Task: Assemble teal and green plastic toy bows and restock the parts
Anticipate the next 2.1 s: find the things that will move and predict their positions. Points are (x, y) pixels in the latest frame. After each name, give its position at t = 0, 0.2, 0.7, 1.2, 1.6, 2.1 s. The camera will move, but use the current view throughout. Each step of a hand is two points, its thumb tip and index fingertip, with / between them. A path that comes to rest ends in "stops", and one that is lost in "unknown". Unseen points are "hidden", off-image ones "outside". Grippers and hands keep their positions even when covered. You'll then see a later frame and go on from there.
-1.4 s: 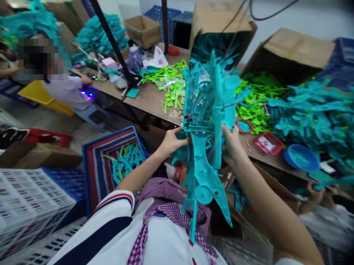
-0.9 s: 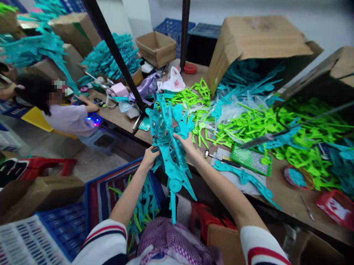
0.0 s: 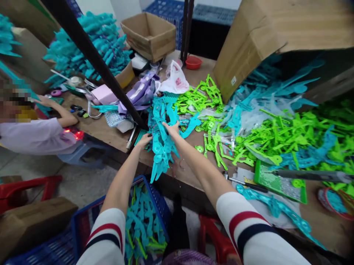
left hand: (158, 136)/(155, 135) (152, 133)/(149, 132) unknown
right hand: (162, 123)/(178, 121) (161, 122)/(176, 119) (184, 157)/(183, 153) unknown

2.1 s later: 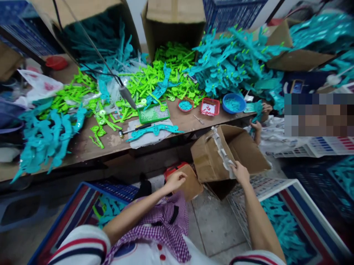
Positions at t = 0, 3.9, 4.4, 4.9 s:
open brown cardboard box: (230, 155) hidden (218, 178) (214, 193)
right hand: (231, 164)/(233, 163) (46, 131)/(60, 131) (205, 152)/(207, 153) (198, 172)/(199, 168)

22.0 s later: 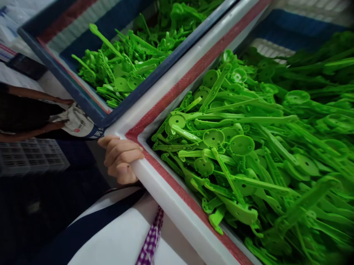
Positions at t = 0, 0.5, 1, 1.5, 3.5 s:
bunch of green plastic bow parts: (260, 162) (260, 162) (260, 162) (260, 162) (246, 161)

